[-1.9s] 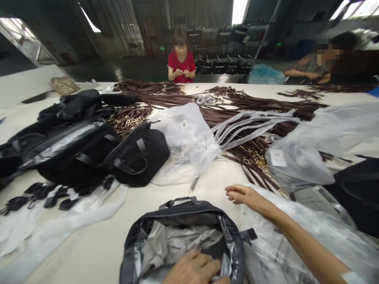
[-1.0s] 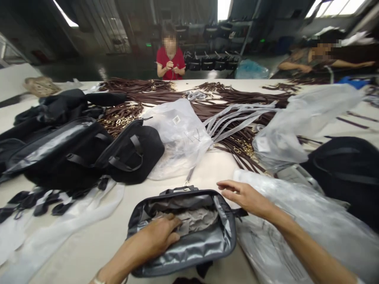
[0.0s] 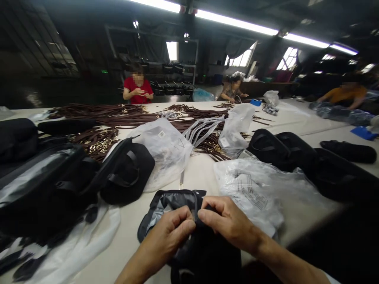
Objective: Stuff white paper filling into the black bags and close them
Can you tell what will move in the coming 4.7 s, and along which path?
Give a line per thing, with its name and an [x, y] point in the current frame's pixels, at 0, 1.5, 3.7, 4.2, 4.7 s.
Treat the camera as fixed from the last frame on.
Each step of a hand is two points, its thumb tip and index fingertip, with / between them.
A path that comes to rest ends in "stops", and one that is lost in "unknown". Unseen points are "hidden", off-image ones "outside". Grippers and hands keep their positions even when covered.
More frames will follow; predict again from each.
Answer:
black zippered bag with gray handles: [189, 237] [177, 250] hidden hidden [120, 266]
left hand: [196, 219]/[185, 232] [195, 226]/[201, 227] unknown
right hand: [198, 212]/[207, 224] [213, 221]/[205, 220] unknown

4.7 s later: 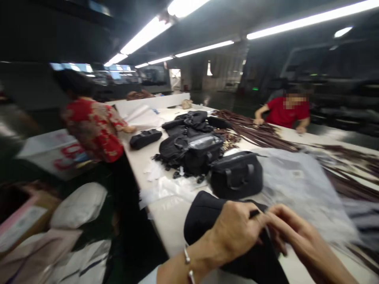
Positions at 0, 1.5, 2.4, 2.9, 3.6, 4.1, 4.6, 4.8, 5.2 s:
black zippered bag with gray handles: [231, 237] [248, 247] [261, 267] [258, 240] [254, 243] [269, 266] [268, 266] [277, 275] [273, 266]
left hand: [273, 217]/[270, 232] [296, 246]/[309, 249] [273, 191]/[274, 200] [240, 173]/[241, 175] [261, 216]/[266, 221] [273, 235]/[272, 234] [268, 238]/[280, 232] [242, 260]/[271, 276] [261, 232]/[262, 237]
right hand: [266, 212]/[270, 226] [300, 258]/[309, 275] [283, 213]/[278, 220] outside [239, 274]/[249, 248] outside outside outside outside/[342, 274]

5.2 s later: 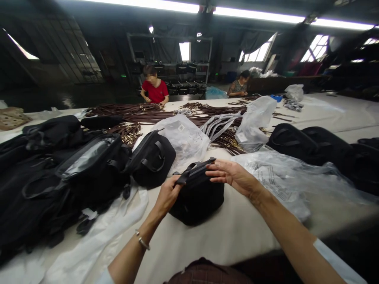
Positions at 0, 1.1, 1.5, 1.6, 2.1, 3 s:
black zippered bag with gray handles: [197, 193] [196, 190] [191, 192] [191, 201] [177, 225] [197, 172]
left hand: [184, 182]/[186, 184] [181, 171]/[180, 172] [161, 177]/[163, 180] unknown
right hand: [213, 164]/[210, 163] [226, 227]/[221, 221] [220, 223]/[224, 198] [212, 235]/[216, 200] [218, 211]/[204, 215] [233, 194]/[235, 193]

